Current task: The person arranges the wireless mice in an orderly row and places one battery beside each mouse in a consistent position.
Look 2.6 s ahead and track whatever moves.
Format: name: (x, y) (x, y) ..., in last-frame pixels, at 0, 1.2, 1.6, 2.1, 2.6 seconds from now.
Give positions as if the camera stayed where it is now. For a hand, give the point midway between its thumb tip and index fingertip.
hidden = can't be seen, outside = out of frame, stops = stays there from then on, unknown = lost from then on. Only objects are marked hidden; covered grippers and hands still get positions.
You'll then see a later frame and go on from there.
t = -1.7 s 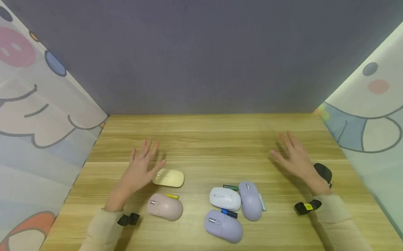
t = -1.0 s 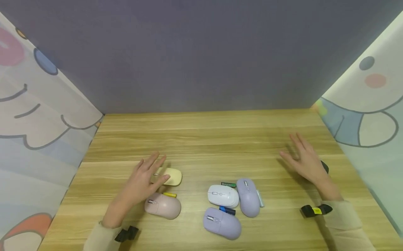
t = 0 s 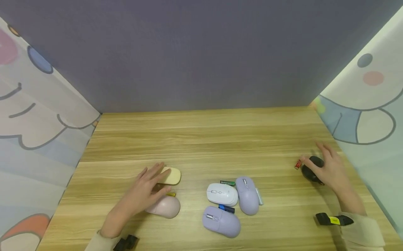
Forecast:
black wireless mouse: (313, 169) (312, 166) (311, 166) (312, 164) (303, 152)
right hand: (316, 152) (311, 164) (312, 164) (313, 162) (301, 151)

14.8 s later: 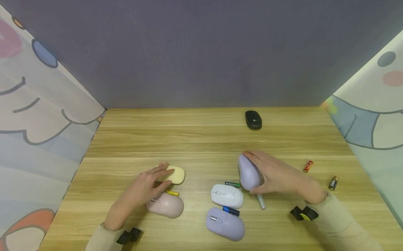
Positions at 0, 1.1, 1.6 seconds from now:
lavender wireless mouse: (249, 172) (237, 153) (237, 153)
right hand: (249, 175) (236, 153) (235, 152)

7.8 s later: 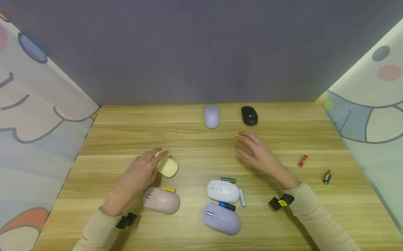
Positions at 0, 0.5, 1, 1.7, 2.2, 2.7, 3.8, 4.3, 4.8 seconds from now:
pale yellow wireless mouse: (166, 166) (166, 165) (162, 163) (161, 162) (160, 160) (160, 160) (162, 147) (160, 138) (164, 128)
left hand: (158, 162) (164, 163) (164, 165) (161, 160) (159, 159) (160, 159) (160, 146) (158, 138) (161, 127)
right hand: (238, 145) (230, 162) (223, 179) (215, 193) unknown

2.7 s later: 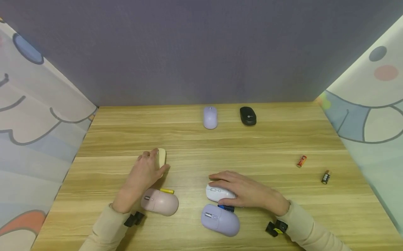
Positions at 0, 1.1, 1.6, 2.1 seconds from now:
pale yellow wireless mouse: (159, 161) (161, 148) (158, 139) (162, 129)
left hand: (158, 160) (159, 147) (156, 139) (160, 128)

